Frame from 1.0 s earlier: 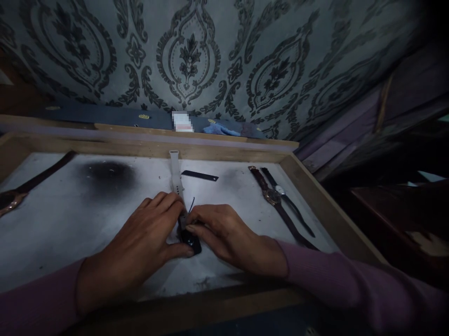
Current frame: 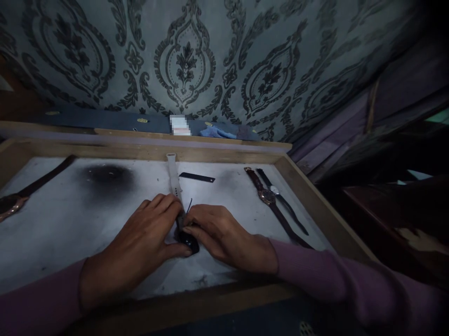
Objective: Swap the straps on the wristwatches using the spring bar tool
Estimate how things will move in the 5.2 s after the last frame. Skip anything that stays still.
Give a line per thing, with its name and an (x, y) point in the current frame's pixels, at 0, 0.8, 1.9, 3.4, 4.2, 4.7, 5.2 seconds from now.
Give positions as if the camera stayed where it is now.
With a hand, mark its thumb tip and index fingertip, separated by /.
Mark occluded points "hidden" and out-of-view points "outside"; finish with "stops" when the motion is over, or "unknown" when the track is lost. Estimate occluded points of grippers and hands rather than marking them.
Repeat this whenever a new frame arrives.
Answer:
left hand: (191, 246)/(184, 229) (177, 216)/(179, 208) (186, 217)/(182, 226) (193, 250)/(196, 227) (189, 244)/(198, 223) stops
right hand: (185, 228)/(188, 237) (198, 263)/(197, 269) (202, 254)/(198, 263) (204, 246)/(198, 250) (201, 218)/(205, 222) stops

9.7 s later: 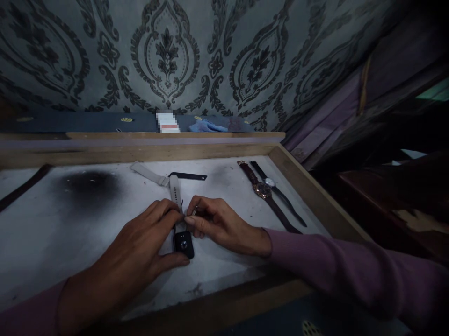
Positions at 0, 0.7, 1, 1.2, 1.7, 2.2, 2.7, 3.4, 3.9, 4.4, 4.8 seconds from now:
small metal spring bar tool: (194, 212) (192, 213) (190, 216) (188, 218) (190, 218) (189, 217) (189, 217) (189, 217) (189, 217) (186, 224) (187, 219)
right hand: (183, 221)/(191, 223) (185, 222)/(189, 225) (184, 223)/(190, 227) (183, 226)/(191, 233) (184, 227)/(189, 230) (183, 224)/(187, 227) (181, 225)/(186, 229) (180, 224)/(184, 227) (180, 224)/(185, 228) (180, 230)/(185, 236) (180, 226)/(188, 231)

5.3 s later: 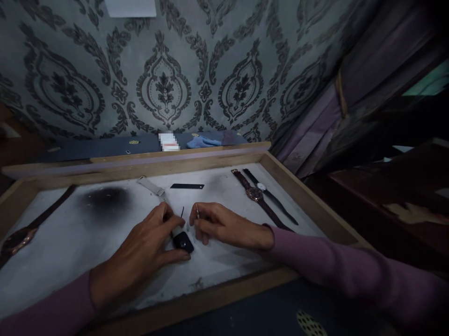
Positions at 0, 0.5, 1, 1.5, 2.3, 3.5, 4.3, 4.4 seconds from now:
black smartwatch with gray strap: (182, 242) (180, 247) (187, 233) (187, 228) (195, 229) (181, 224) (180, 223) (180, 221)
small metal spring bar tool: (198, 213) (193, 217) hidden hidden hidden (191, 221) (195, 219) (194, 214)
left hand: (183, 250)/(186, 231) (172, 233)/(170, 240) (176, 229)/(174, 239) (175, 230)/(175, 235) (149, 203)/(156, 201) (184, 229)/(180, 226) (176, 229)/(181, 216) (174, 230)/(181, 216)
right hand: (193, 225)/(193, 227) (188, 224)/(189, 232) (187, 238)/(189, 242) (190, 236)/(191, 241) (194, 230)/(202, 236) (188, 226)/(182, 224) (192, 222)/(199, 234) (190, 220)/(196, 234)

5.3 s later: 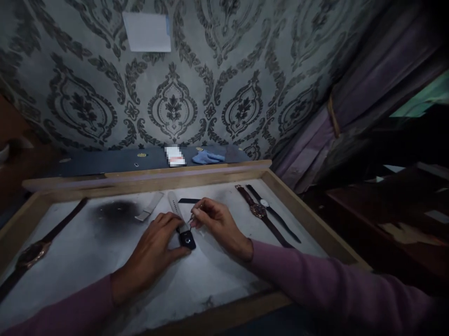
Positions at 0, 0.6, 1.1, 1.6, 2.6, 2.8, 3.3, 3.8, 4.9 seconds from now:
right hand: (192, 208)/(195, 214) (190, 212)/(195, 220) (188, 211)/(193, 221) (188, 212)/(194, 220) (188, 211)/(195, 220) (188, 211)/(194, 220) (186, 215)/(192, 223) (187, 215)/(192, 224) (186, 221)/(192, 228)

